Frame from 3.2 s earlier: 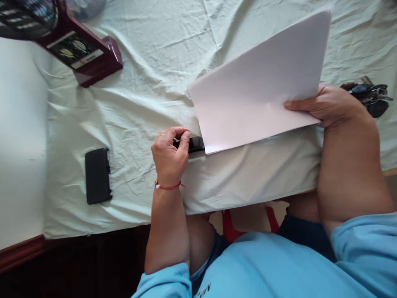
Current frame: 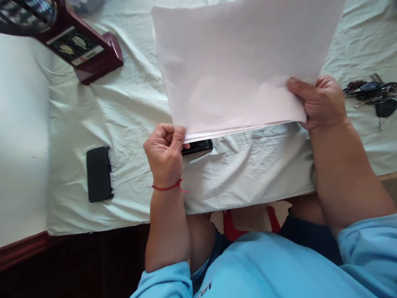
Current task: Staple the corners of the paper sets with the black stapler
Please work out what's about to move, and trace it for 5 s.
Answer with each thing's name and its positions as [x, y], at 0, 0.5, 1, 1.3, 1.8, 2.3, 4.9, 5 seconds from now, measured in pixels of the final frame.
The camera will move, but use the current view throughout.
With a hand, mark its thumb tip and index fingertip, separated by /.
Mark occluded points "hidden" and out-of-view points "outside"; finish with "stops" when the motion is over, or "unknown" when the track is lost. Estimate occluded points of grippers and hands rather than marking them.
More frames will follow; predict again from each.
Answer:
stack of white paper sheets: [242, 66] [244, 64] [239, 72] [239, 71] [241, 63] [244, 59] [234, 99] [238, 99]
left hand: [185, 121]/[179, 135] [181, 119]/[179, 134] [175, 120]/[176, 138] [185, 122]/[179, 138] [186, 123]/[179, 138] [184, 123]/[181, 136] [162, 146]/[164, 126] [162, 146]/[164, 126]
right hand: [279, 81]/[282, 79] [281, 80]/[285, 79] [284, 87]/[283, 81] [286, 86]/[282, 80] [286, 87]/[283, 78] [286, 85]/[284, 78] [298, 105]/[292, 84] [298, 106]/[292, 84]

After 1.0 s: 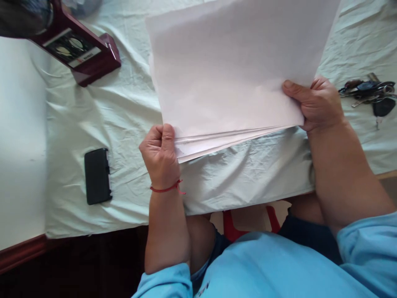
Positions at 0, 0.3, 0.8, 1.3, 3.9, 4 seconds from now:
stack of white paper sheets: [236, 73] [236, 72] [237, 64] [241, 60] [231, 100] [235, 100]
left hand: [173, 121]/[174, 139] [183, 124]/[177, 139] [184, 124]/[176, 140] [181, 124]/[178, 137] [159, 148]/[162, 127] [159, 148]/[162, 127]
right hand: [282, 87]/[280, 81] [283, 87]/[279, 81] [283, 87]/[281, 79] [283, 85]/[282, 78] [295, 105]/[289, 84] [295, 106]/[289, 84]

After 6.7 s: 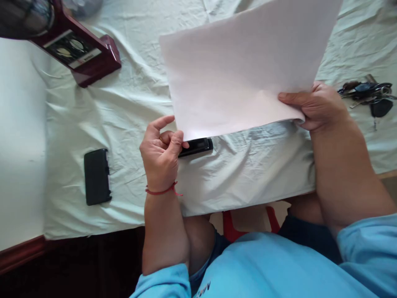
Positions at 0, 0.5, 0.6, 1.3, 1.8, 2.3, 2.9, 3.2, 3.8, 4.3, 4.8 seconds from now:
stack of white paper sheets: [245, 74] [249, 87] [250, 87] [261, 86] [257, 91] [253, 89] [258, 63] [249, 52] [234, 84] [239, 75] [240, 71]
black stapler: [194, 147] [194, 147] [194, 146] [185, 144] [185, 144] [187, 146] [192, 148] [197, 155] stops
left hand: [186, 128]/[174, 120] [197, 135]/[189, 127] [207, 143]/[199, 132] [191, 139]/[190, 132] [192, 140]/[191, 133] [196, 142]/[196, 145] [193, 134]/[190, 137] [145, 117]/[175, 126] [184, 126]/[180, 143] [181, 123]/[174, 145] [177, 124]/[174, 142]
right hand: [273, 101]/[281, 90] [269, 106]/[275, 98] [271, 106]/[276, 98] [280, 105]/[285, 99] [280, 105]/[285, 102] [276, 106]/[280, 100] [279, 87]/[289, 80] [286, 78]/[294, 76] [271, 88]/[277, 85] [275, 84]/[280, 79] [275, 82]/[279, 78]

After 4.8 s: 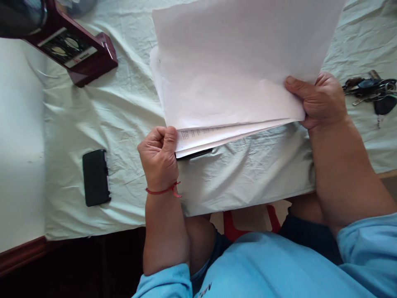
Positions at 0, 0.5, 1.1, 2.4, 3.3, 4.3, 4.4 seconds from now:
stack of white paper sheets: [239, 68] [239, 66] [234, 76] [222, 54] [235, 99] [224, 100] [223, 100]
left hand: [175, 124]/[173, 142] [177, 123]/[174, 134] [169, 118]/[169, 142] [179, 135]/[160, 140] [179, 141]/[171, 136] [175, 126]/[181, 130] [174, 126]/[180, 129]
right hand: [275, 79]/[280, 75] [282, 83]/[280, 74] [280, 88]/[277, 79] [288, 93]/[285, 77] [283, 118]/[281, 93] [269, 110]/[273, 100] [267, 111]/[271, 101]

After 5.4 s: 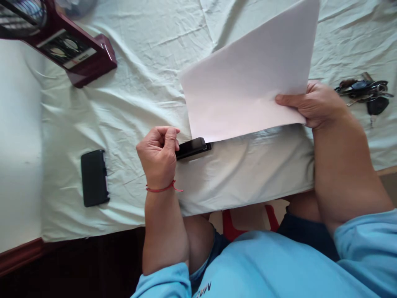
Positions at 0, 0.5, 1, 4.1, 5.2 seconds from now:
stack of white paper sheets: [251, 83] [259, 84] [268, 84] [255, 83] [236, 97]
black stapler: [192, 149] [190, 149] [188, 149] [222, 161] [222, 161]
left hand: [177, 127]/[179, 134] [195, 144]/[194, 138] [194, 144]/[193, 140] [214, 133]/[212, 149] [201, 123]/[193, 132]
right hand: [272, 102]/[276, 94] [282, 101]/[286, 90] [288, 101]/[293, 91] [276, 98]/[276, 86] [270, 100]/[272, 94]

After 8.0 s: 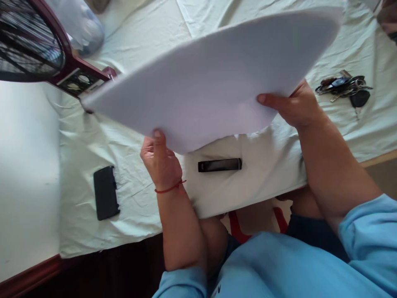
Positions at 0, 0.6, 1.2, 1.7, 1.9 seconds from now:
stack of white paper sheets: [217, 87] [229, 97] [221, 94] [228, 84] [239, 70]
left hand: [157, 127]/[166, 125] [188, 137]/[176, 134] [170, 124]/[181, 132] [186, 127]/[183, 136] [177, 131]/[172, 137]
right hand: [253, 100]/[263, 87] [252, 116]/[262, 94] [250, 105]/[256, 93] [257, 101]/[264, 87] [262, 96]/[269, 83]

